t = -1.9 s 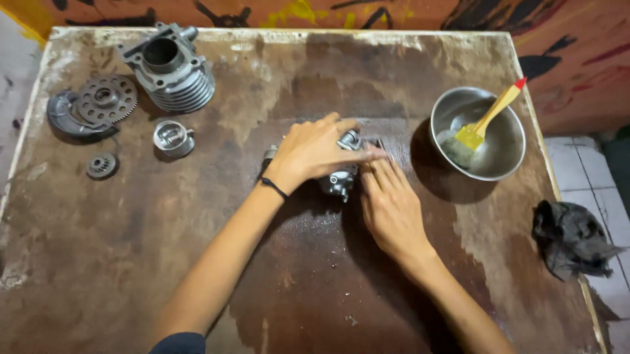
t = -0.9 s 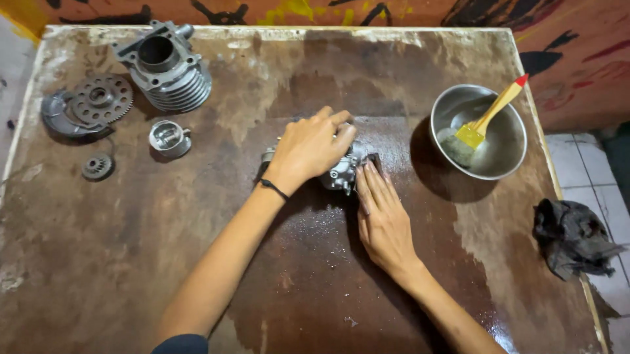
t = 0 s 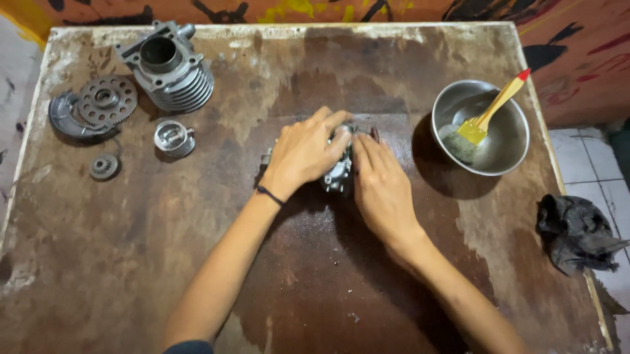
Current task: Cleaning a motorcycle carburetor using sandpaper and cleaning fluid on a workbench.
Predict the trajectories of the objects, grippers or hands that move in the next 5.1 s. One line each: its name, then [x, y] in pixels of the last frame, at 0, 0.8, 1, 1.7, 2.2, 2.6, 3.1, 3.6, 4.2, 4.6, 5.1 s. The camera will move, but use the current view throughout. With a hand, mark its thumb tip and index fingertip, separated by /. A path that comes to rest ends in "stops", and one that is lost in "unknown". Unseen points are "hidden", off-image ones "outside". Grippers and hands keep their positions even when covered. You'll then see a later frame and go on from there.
grey metal carburetor: [323, 158] [326, 168] [321, 167] [322, 168] [315, 173] [314, 177] [312, 176] [309, 176] [311, 173] [313, 175] [313, 168]
folded dark brown sandpaper: [374, 141] [373, 165] [368, 163] [365, 163] [357, 166] [354, 178] [353, 178] [351, 179] [356, 164] [348, 179] [362, 182]
left hand: [345, 132]/[346, 119] [338, 146]/[349, 126] [339, 152]/[351, 127] [341, 163]/[351, 134] [324, 168]/[345, 141] [323, 172]/[345, 141] [324, 166]/[344, 139] stops
right hand: [364, 169]/[359, 138] [372, 169]/[366, 165] [376, 166]/[362, 153] [375, 187]/[358, 159] [374, 196]/[349, 171] [358, 206]/[339, 188] [352, 206]/[335, 190] [355, 202]/[335, 187] [361, 195]/[341, 184] [358, 199]/[343, 182] [366, 197]/[355, 162]

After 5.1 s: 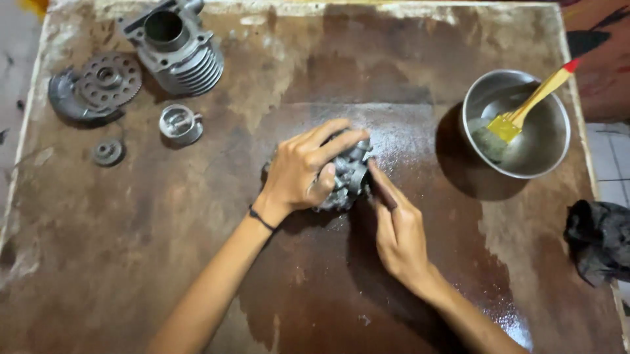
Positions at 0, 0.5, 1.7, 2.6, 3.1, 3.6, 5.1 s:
folded dark brown sandpaper: [381, 187] [377, 171] [390, 191] [378, 186] [372, 191] [374, 184] [407, 178]
left hand: [341, 172]/[366, 137] [340, 171]/[365, 139] [341, 185]/[356, 139] [341, 184]/[355, 140] [340, 186]/[354, 140] [339, 186]/[354, 140] [333, 181]/[347, 139]
right hand: [385, 203]/[375, 165] [386, 206]/[364, 173] [403, 196]/[376, 179] [384, 200]/[367, 177] [382, 209]/[361, 184] [380, 216]/[362, 186] [398, 205]/[390, 168]

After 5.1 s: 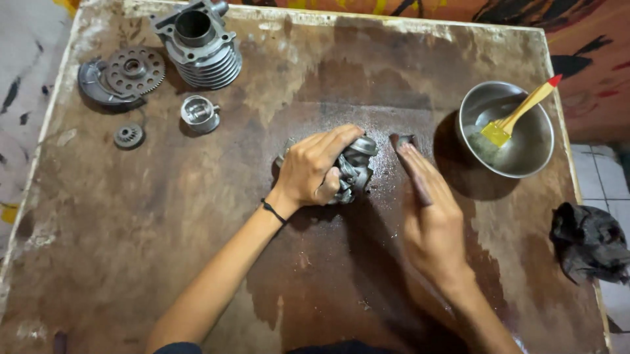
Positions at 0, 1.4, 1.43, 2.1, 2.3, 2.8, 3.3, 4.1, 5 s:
grey metal carburetor: [335, 168] [329, 177] [330, 177] [330, 188] [340, 179] [365, 170] [360, 181] [352, 185] [378, 176]
folded dark brown sandpaper: [411, 165] [377, 174] [377, 174] [419, 195] [455, 195] [445, 196] [417, 191] [381, 198] [434, 163]
left hand: [342, 166]/[355, 128] [377, 133]/[367, 146] [377, 134]/[366, 146] [416, 136]/[369, 109] [402, 162]/[347, 144] [390, 156]/[351, 147] [346, 147]/[342, 162] [327, 153]/[335, 170] [355, 155]/[341, 154]
right hand: [402, 191]/[396, 155] [375, 182]/[372, 195] [376, 182]/[372, 197] [436, 203]/[424, 196] [476, 204]/[466, 198] [453, 206]/[435, 182] [398, 224]/[400, 193] [372, 231]/[374, 195] [376, 216]/[430, 164]

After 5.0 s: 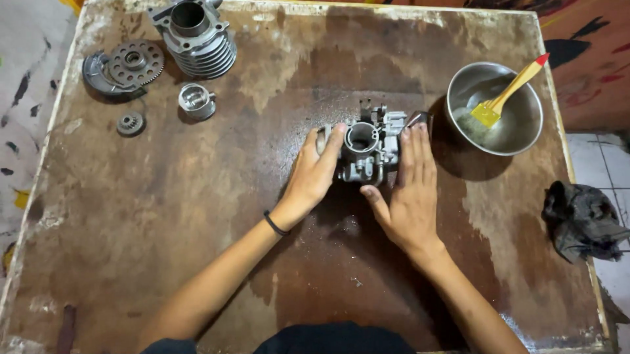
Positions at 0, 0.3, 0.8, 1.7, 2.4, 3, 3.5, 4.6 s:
grey metal carburetor: [362, 149] [368, 147] [360, 151] [362, 140] [357, 152] [331, 161] [331, 173] [343, 204]
folded dark brown sandpaper: [413, 133] [417, 130] [402, 118] [406, 132] [397, 176] [369, 183] [364, 174] [367, 203]
left hand: [339, 129]/[328, 132] [363, 159]/[365, 98] [392, 174]/[362, 108] [398, 165]/[363, 104] [381, 172]/[346, 111] [347, 172]/[311, 131] [339, 208]/[314, 148] [342, 249]/[329, 202]
right hand: [361, 188]/[410, 134] [362, 186]/[410, 131] [363, 180]/[398, 111] [370, 204]/[406, 128] [415, 197]/[394, 151] [377, 200]/[369, 173] [395, 205]/[356, 157] [371, 251]/[358, 196]

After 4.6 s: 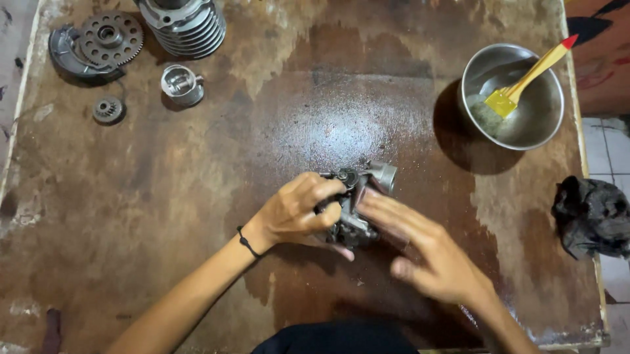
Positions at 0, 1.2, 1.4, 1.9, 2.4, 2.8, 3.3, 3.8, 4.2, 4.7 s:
grey metal carburetor: [350, 205] [358, 184] [355, 185] [356, 187] [359, 184] [361, 183] [367, 182] [366, 183] [362, 187] [362, 187]
folded dark brown sandpaper: [379, 208] [387, 176] [383, 180] [389, 184] [390, 154] [399, 141] [399, 129] [392, 139] [390, 149] [387, 155]
left hand: [349, 252]/[336, 204] [365, 229]/[361, 169] [366, 226]/[365, 169] [360, 222]/[352, 154] [361, 223]/[351, 153] [364, 224]/[351, 154] [369, 224]/[354, 154] [370, 225]/[355, 155] [367, 229]/[353, 158] [366, 229]/[353, 157]
right hand: [383, 265]/[368, 199] [384, 219]/[369, 190] [384, 215]/[368, 189] [394, 212]/[378, 189] [395, 204]/[377, 158] [394, 201]/[381, 146] [405, 179]/[384, 133] [407, 193]/[376, 143] [418, 210]/[377, 156] [400, 198]/[377, 168]

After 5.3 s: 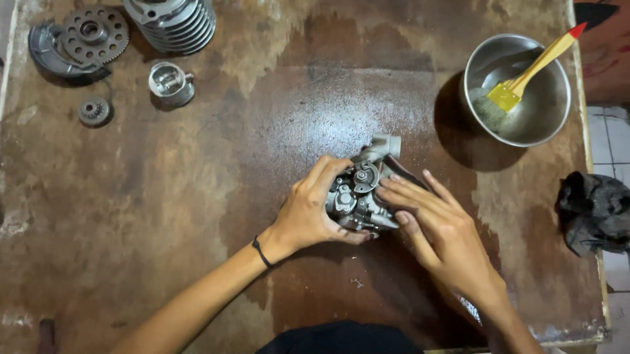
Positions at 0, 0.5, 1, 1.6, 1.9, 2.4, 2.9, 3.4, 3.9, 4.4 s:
folded dark brown sandpaper: [401, 179] [396, 178] [399, 190] [433, 215] [447, 196] [431, 178] [411, 151] [390, 137] [387, 128] [399, 138]
left hand: [370, 237]/[354, 164] [370, 237]/[350, 164] [373, 234]/[354, 156] [353, 231]/[346, 174] [343, 223]/[355, 176] [359, 218]/[375, 204] [363, 234]/[375, 222] [364, 226]/[380, 224] [371, 221]/[386, 214] [370, 222]/[386, 210]
right hand: [398, 219]/[382, 194] [407, 210]/[393, 186] [408, 227]/[405, 185] [444, 228]/[436, 208] [462, 214]/[453, 193] [425, 195]/[420, 171] [410, 173]/[409, 148] [405, 185]/[373, 153] [410, 175]/[377, 145] [422, 177]/[387, 153]

